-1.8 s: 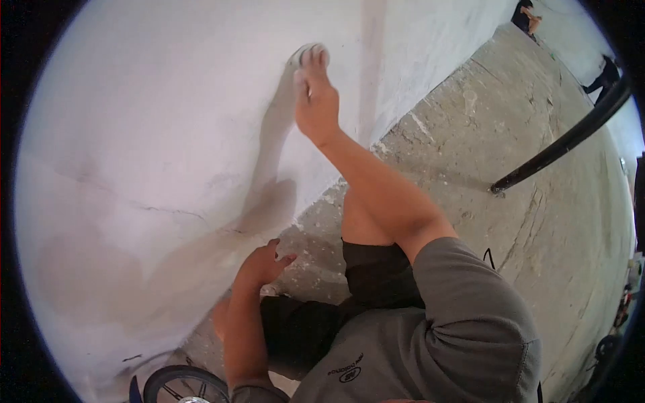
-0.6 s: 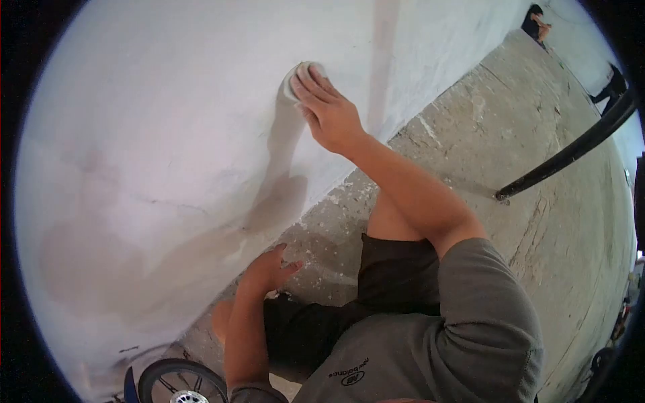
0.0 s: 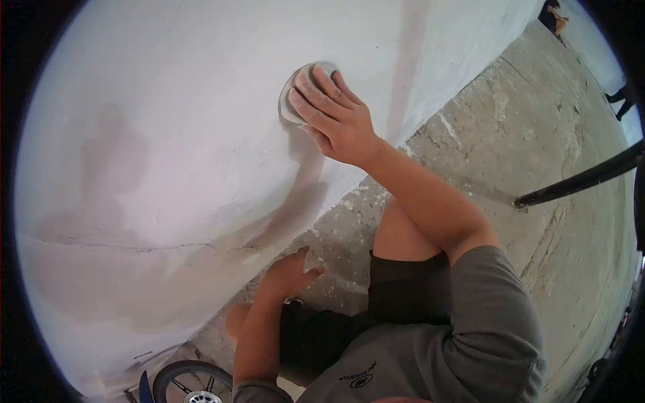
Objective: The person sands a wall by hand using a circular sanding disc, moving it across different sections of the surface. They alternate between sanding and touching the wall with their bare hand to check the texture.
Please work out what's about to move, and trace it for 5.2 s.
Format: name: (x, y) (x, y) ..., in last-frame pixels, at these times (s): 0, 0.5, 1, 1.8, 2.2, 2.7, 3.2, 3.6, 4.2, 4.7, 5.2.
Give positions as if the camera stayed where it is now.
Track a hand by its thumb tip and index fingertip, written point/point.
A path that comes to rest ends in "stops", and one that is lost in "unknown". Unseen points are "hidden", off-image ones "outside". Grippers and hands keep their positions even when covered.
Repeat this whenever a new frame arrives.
round gray sanding disc: (307, 93) (297, 81) (348, 76) (343, 77) (353, 61) (408, 84) (408, 51) (402, 43) (267, 112) (225, 216) (206, 252)
left hand: (322, 271)/(303, 249) (320, 269)/(301, 243) (322, 285)/(302, 257) outside (259, 326)/(253, 321) (318, 276)/(316, 254) (336, 268)/(332, 240) (337, 278)/(329, 259) (321, 308)/(316, 300) (320, 321)/(319, 313) (324, 322)/(319, 315)
right hand: (304, 123)/(288, 95) (290, 111)/(276, 82) (345, 98)/(335, 73) (330, 86)/(350, 56) (347, 67)/(365, 45) (415, 73)/(408, 74) (401, 59)/(409, 41) (393, 53)/(404, 35) (275, 137)/(260, 106) (246, 226)/(220, 227) (221, 263)/(203, 264)

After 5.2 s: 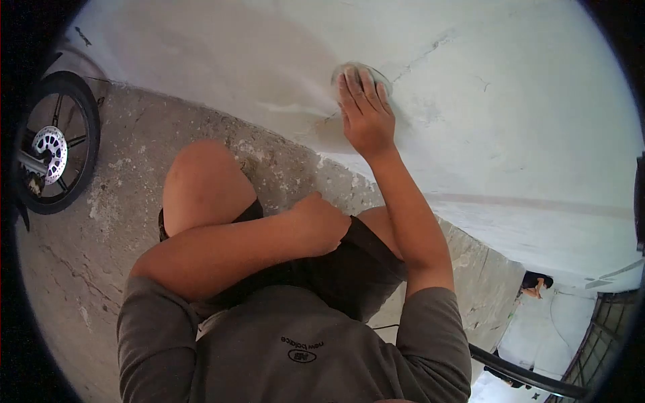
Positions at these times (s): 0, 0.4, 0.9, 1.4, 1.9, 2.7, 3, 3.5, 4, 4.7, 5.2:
round gray sanding disc: (361, 85) (366, 94) (456, 145) (475, 156) (512, 179) (458, 189) (457, 180) (453, 190) (486, 205) (521, 198) (482, 201)
left hand: (331, 240)/(328, 230) (340, 236)/(337, 214) (359, 240)/(361, 220) (360, 232)/(358, 210) (368, 240)/(371, 215) (348, 262)/(360, 220) (342, 261)/(353, 217) (343, 248)/(351, 204) (354, 232)/(355, 201) (372, 222)/(371, 200) (383, 213)/(384, 183)
right hand: (345, 102)/(341, 80) (357, 112)/(350, 89) (447, 161)/(449, 149) (464, 167)/(470, 156) (494, 179)/(515, 175) (462, 190)/(460, 185) (458, 182)/(458, 177) (457, 188)/(456, 184) (491, 206)/(488, 200) (513, 195)/(525, 195) (487, 202)/(485, 198)

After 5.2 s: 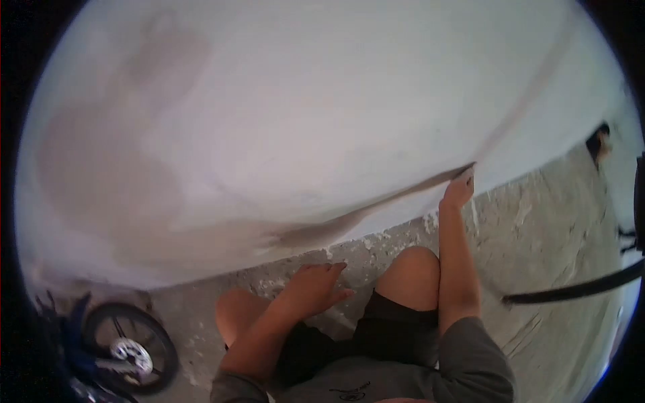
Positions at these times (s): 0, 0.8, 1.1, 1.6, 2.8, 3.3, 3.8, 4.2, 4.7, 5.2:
round gray sanding disc: (467, 170) (296, 122) (379, 87) (473, 171) (470, 154) (425, 168) (430, 179) (450, 176) (460, 186) (452, 191)
left hand: (350, 290)/(340, 264) (323, 325)/(308, 301) (329, 311)/(313, 290) (343, 292)/(333, 269) (354, 300)/(342, 273) (325, 328)/(309, 302) (324, 315)/(310, 290) (351, 296)/(339, 271) (339, 296)/(325, 280) (345, 293)/(331, 275)
right hand: (469, 168)/(469, 162) (295, 152)/(290, 110) (368, 117)/(380, 76) (477, 168)/(474, 166) (472, 156)/(465, 149) (428, 164)/(428, 155) (439, 177)/(430, 174) (458, 176)/(450, 173) (466, 187)/(457, 184) (458, 188)/(448, 185)

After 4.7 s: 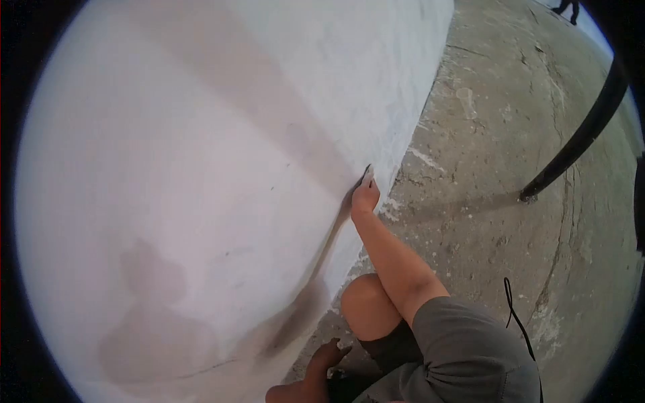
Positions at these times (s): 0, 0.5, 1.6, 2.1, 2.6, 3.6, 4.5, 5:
round gray sanding disc: (367, 175) (363, 188) (254, 258) (287, 195) (372, 167) (267, 200) (301, 225) (332, 279)
left hand: (351, 348)/(337, 340) (350, 345)/(335, 336) (328, 388)/(308, 367) (330, 377)/(312, 356) (351, 360)/(337, 337) (345, 363)/(331, 345) (340, 387)/(323, 367) (319, 376)/(302, 358)
right hand: (371, 173)/(364, 175) (365, 182)/(358, 185) (247, 273)/(257, 240) (279, 207)/(287, 185) (372, 170)/(370, 166) (269, 219)/(265, 190) (294, 232)/(298, 222) (329, 276)/(328, 272)

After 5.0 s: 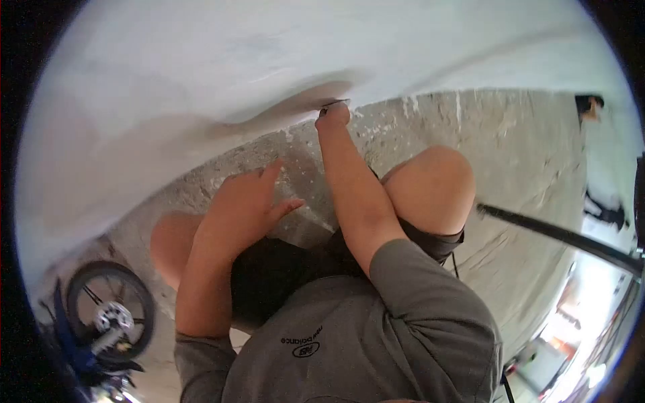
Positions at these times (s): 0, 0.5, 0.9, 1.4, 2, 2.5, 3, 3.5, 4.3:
round gray sanding disc: (334, 105) (334, 104) (340, 104) (346, 104) (345, 103) (304, 117) (280, 139) (298, 133) (306, 123)
left hand: (299, 207)/(282, 163) (309, 184)/(298, 154) (313, 177)/(303, 150) (316, 176)/(307, 154) (317, 178)/(304, 160) (310, 231)/(312, 221) (333, 261)/(337, 246) (323, 269)/(328, 259) (329, 245)/(334, 231)
right hand: (337, 99)/(335, 95) (344, 101)/(334, 99) (343, 104)/(329, 104) (353, 102)/(336, 100) (344, 102)/(332, 101) (308, 115)/(296, 118) (268, 143)/(270, 148) (298, 137)/(297, 143) (300, 135)/(303, 133)

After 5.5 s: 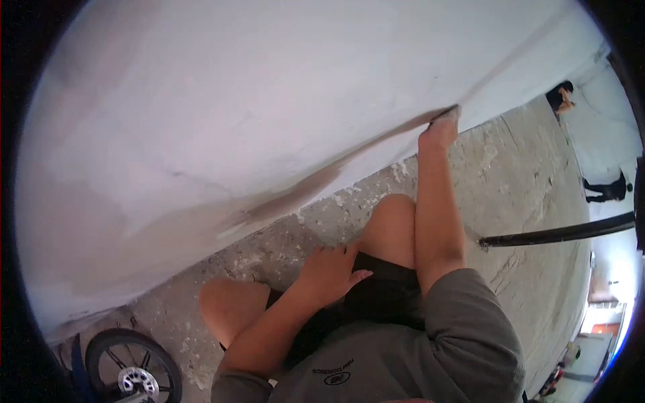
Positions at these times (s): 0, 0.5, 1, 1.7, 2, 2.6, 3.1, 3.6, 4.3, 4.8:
round gray sanding disc: (448, 113) (469, 86) (468, 90) (474, 86) (473, 89) (468, 96) (476, 87) (429, 78) (442, 91) (458, 74)
left hand: (368, 275)/(355, 246) (361, 275)/(361, 269) (356, 265)/(358, 259) (360, 275)/(358, 269) (360, 275)/(358, 269) (360, 272)/(359, 265) (363, 272)/(361, 270) (359, 279)/(360, 273) (358, 274)/(355, 270) (359, 272)/(357, 269)
right hand: (459, 110)/(453, 103) (463, 96)/(466, 88) (460, 95)/(467, 86) (462, 88)/(462, 80) (470, 89)/(468, 82) (474, 94)/(470, 88) (472, 90)/(474, 80) (424, 93)/(439, 72) (442, 95)/(451, 85) (442, 85)/(458, 66)

